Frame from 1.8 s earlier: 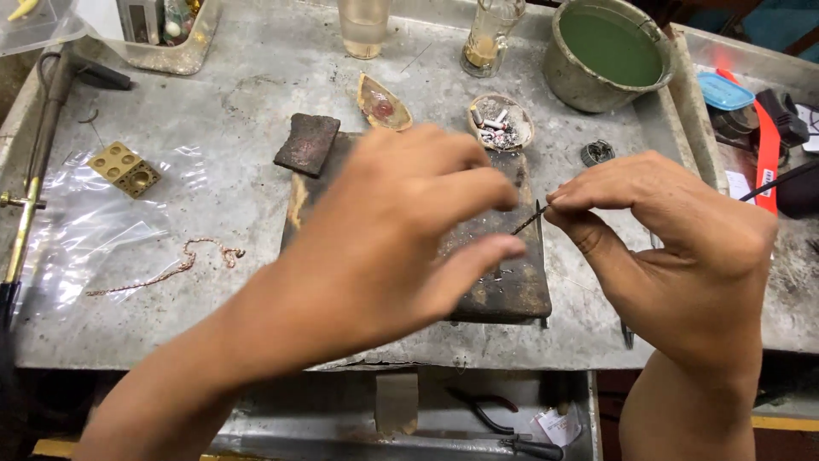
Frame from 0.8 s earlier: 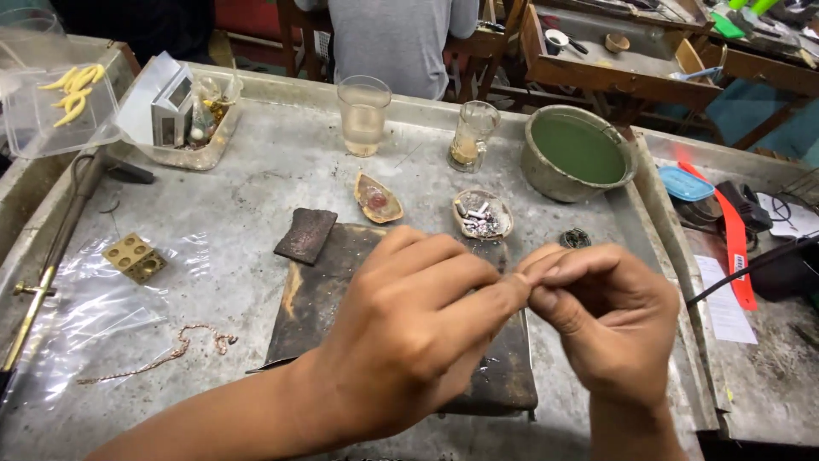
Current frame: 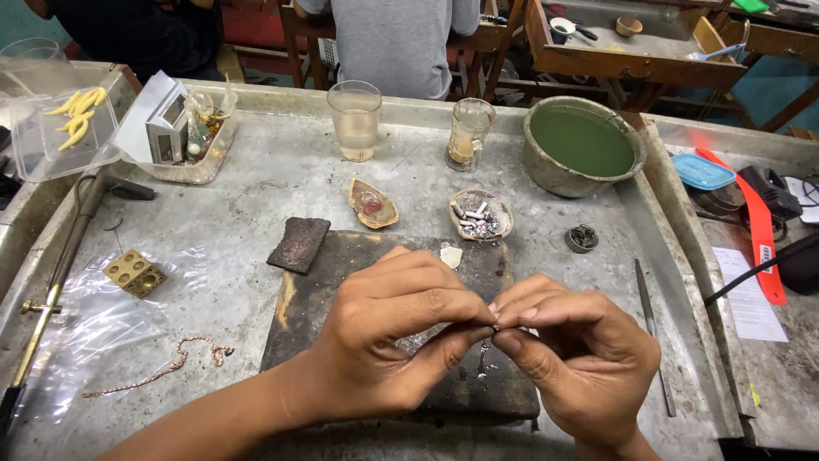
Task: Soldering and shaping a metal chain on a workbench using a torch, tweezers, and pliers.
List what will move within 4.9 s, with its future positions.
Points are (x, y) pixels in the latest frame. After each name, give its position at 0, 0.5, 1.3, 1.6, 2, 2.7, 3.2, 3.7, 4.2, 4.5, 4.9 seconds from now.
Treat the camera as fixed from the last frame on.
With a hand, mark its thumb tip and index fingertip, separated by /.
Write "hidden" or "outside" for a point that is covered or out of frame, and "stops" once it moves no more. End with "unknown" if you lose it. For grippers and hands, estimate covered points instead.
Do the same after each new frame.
thin dark metal chain: (495, 328) (492, 325) (481, 327) (474, 323) (471, 324) (467, 322) (467, 322) (490, 325) (492, 330) (495, 332) hidden
left hand: (488, 328)/(490, 320) (488, 326)/(487, 318) (475, 312)/(480, 322) (470, 308)/(470, 328) (467, 303)/(464, 338) (461, 302)/(460, 343) (461, 301)/(461, 343) (480, 328)/(488, 329) (484, 331)/(489, 329) (487, 334)/(490, 329) (334, 409)/(347, 389)
right hand: (502, 341)/(529, 325) (501, 339)/(527, 325) (492, 341)/(512, 328) (485, 346)/(505, 329) (483, 345)/(502, 332) (481, 348)/(496, 334) (480, 349)/(495, 336) (493, 335)/(501, 322) (494, 338)/(502, 325) (497, 339)/(505, 327) outside/(737, 365)

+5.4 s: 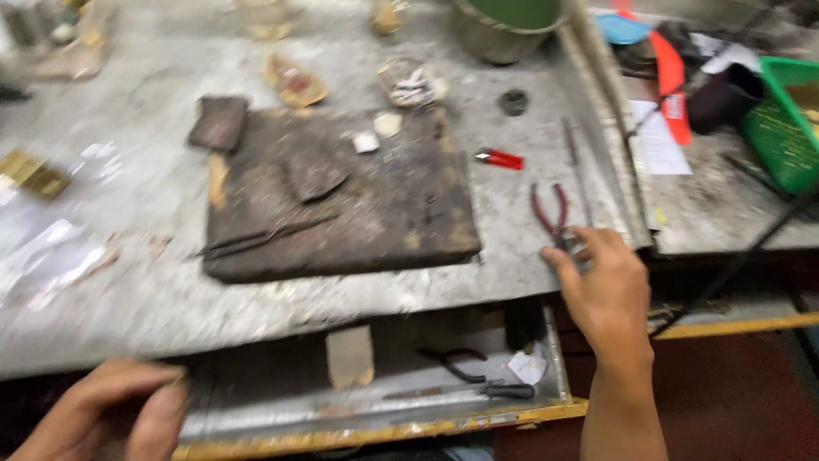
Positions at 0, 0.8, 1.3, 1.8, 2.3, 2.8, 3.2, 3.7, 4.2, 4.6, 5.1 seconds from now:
thin dark metal chain: hidden hidden outside (580, 459) hidden hidden hidden outside (399, 443) (399, 436) (401, 426)
pliers with red and black handles: (450, 361) (450, 361) (450, 361) (461, 396) (429, 398) (424, 407) (420, 416) (412, 431) (409, 424) (409, 421) (410, 415)
metal-lined drawer with yellow front: (371, 380) (308, 449) (312, 423) stops
left hand: (173, 375)/(180, 374) outside outside (432, 411)/(431, 394) (429, 403)/(423, 402) unknown
right hand: (548, 252)/(569, 234) outside outside (583, 460)/(582, 460) (580, 423)/(580, 431) unknown

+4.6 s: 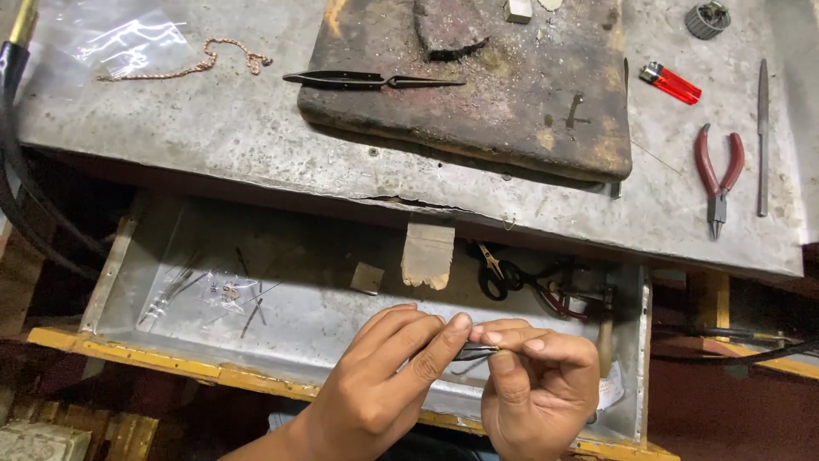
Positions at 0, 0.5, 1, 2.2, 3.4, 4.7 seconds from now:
thin dark metal chain: (496, 348) (499, 339) (502, 338) (429, 284) (433, 296) (435, 288)
red-handled pliers: (718, 186) (718, 186) (718, 186) (715, 368) (467, 331) (455, 331)
pliers with red and black handles: (470, 351) (472, 343) (476, 343) (400, 291) (382, 287) (384, 298)
left hand: (437, 353)/(465, 320) (426, 347)/(468, 313) (443, 348)/(471, 310) (395, 298)/(413, 265) (393, 276)/(429, 267) (389, 282)/(422, 267)
right hand: (503, 353)/(534, 351) (505, 343)/(536, 345) (508, 344)/(537, 345) (762, 337)/(736, 322) (462, 336)/(437, 341) (446, 336)/(440, 362)

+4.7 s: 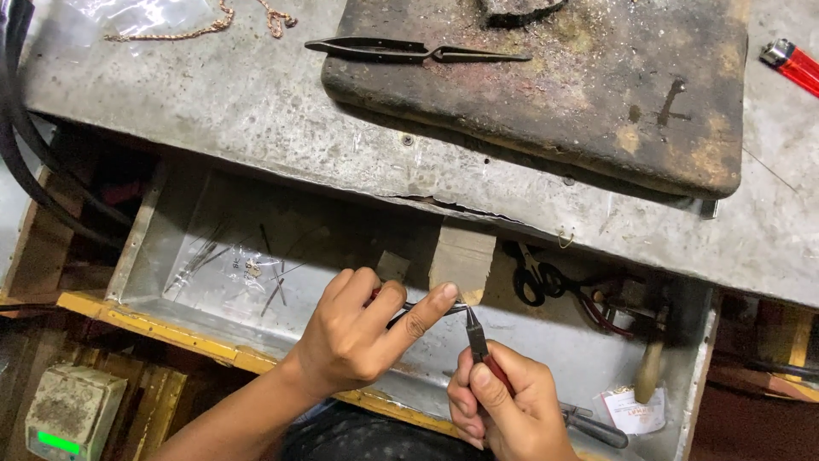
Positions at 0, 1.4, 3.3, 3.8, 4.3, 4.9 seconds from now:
thin dark metal chain: (466, 309) (468, 311) (558, 335) hidden hidden (639, 286)
red-handled pliers: (484, 357) (505, 347) (643, 408) hidden hidden (685, 318)
pliers with red and black handles: (407, 309) (403, 302) (359, 303) (307, 305) stops
left hand: (413, 297)/(453, 288) (414, 285)/(459, 286) (344, 323)/(357, 312) unknown
right hand: (474, 364)/(464, 388) (502, 364)/(487, 378) (635, 363)/(641, 368) unknown

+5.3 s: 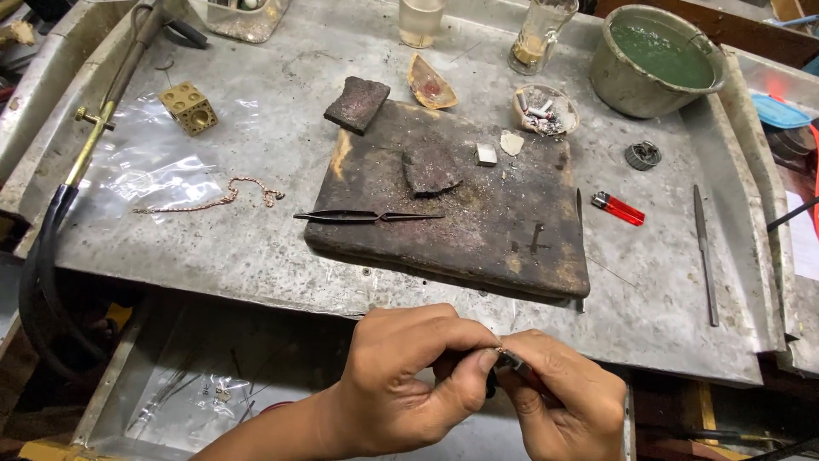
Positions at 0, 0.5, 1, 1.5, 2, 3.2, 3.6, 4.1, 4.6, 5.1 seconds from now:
thin dark metal chain: (499, 350) (508, 358) (507, 366) (483, 372) outside hidden (477, 339) (503, 345) stops
copper rope chain: (229, 199) (229, 199) (229, 199) (229, 199) (229, 199) (297, 378) (493, 384) (510, 353) (509, 346) (511, 342)
red-handled pliers: (522, 370) (518, 371) (514, 377) (532, 377) hidden (649, 299) stops
left hand: (492, 354)/(496, 349) (502, 364)/(504, 357) (503, 368)/(501, 370) (468, 376)/(475, 368) outside (245, 304)/(250, 307) (470, 337)/(473, 341) (496, 350)/(499, 345) stops
right hand: (500, 375)/(490, 351) (502, 381)/(490, 363) (493, 391)/(498, 403) (534, 376)/(528, 363) (519, 250)/(523, 227) (391, 406)/(390, 350) (548, 391)/(540, 384) (516, 363)/(544, 356) (517, 350)/(531, 346) (514, 348)/(534, 352)

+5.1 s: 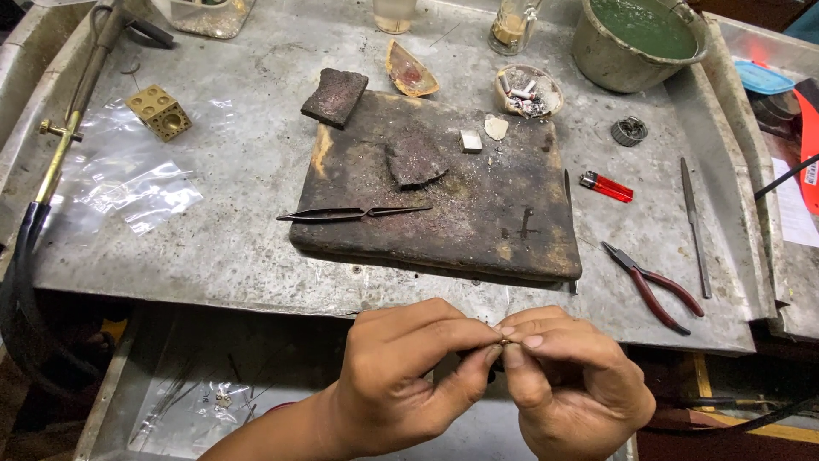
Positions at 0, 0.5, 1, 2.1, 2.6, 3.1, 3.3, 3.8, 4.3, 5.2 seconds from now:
thin dark metal chain: (502, 341) (486, 341) (492, 338) (491, 338) (446, 326) (435, 324) (432, 318) (445, 301) (481, 323) (491, 332)
copper rope chain: (508, 342) (489, 344) (501, 343) (495, 341) (537, 290) (573, 246) (586, 231) stops
red-handled pliers: (644, 278) (644, 278) (644, 278) (644, 278) (644, 278) (644, 278) (644, 278) (701, 251) (500, 346) (504, 347)
left hand: (494, 348)/(499, 339) (480, 341)/(475, 343) (486, 343)/(490, 340) (482, 348)/(483, 335) (442, 324)/(442, 318) (435, 318)/(435, 317) (434, 314)/(431, 313) (440, 304)/(445, 295) (471, 326)/(475, 324) (479, 332)/(483, 331)
right hand: (512, 342)/(533, 346) (494, 346)/(495, 336) (512, 345)/(538, 341) (507, 350)/(534, 362) (746, 289)/(737, 288) outside (672, 200)/(643, 200) (721, 260)/(707, 232) (496, 352)/(488, 328) (490, 358)/(478, 343)

